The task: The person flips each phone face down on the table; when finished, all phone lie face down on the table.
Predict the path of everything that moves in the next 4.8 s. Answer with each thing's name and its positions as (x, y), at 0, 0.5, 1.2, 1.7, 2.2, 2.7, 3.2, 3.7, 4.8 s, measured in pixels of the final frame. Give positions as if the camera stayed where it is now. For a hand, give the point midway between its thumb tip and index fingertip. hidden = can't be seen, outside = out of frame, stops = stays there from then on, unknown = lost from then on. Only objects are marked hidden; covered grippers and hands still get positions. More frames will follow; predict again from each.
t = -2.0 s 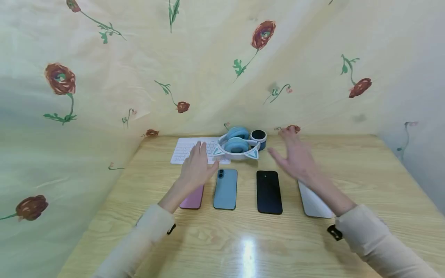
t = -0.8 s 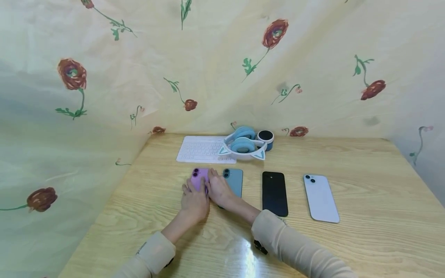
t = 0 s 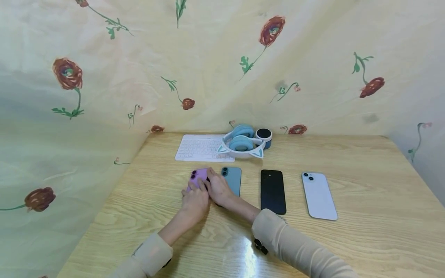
teal phone: (231, 185) (231, 185) (231, 185) (231, 185) (231, 185) (230, 185) (231, 184) (231, 183) (223, 178)
left hand: (210, 187) (206, 181) (203, 182) (202, 186) (205, 183) (237, 188) (240, 189) (242, 188) (229, 174)
right hand: (213, 174) (211, 174) (205, 178) (204, 185) (211, 179) (240, 172) (240, 173) (244, 175) unknown

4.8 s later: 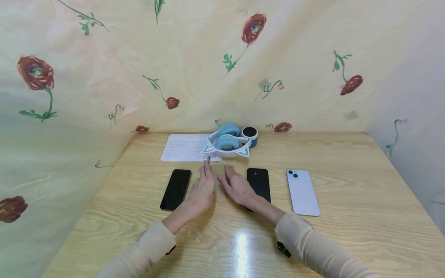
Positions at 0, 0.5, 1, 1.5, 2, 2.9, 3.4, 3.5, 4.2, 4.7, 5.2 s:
teal phone: (209, 178) (208, 176) (211, 179) (210, 181) (209, 186) stops
left hand: (215, 173) (211, 175) (213, 174) (216, 183) (218, 188) (269, 191) stops

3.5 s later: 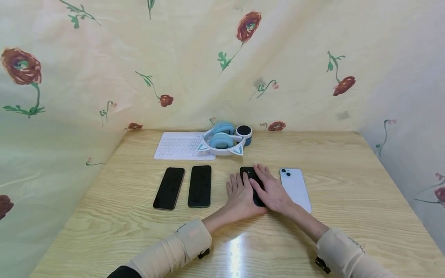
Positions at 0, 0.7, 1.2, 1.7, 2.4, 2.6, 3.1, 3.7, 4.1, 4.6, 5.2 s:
left hand: (264, 188) (264, 191) (264, 193) (265, 191) (263, 184) (262, 183) (254, 181) (253, 189) (251, 190) (262, 191) (307, 198)
right hand: (260, 172) (264, 176) (265, 178) (266, 178) (265, 173) (262, 172) (260, 170) (257, 175) (256, 177) (260, 174) (305, 173)

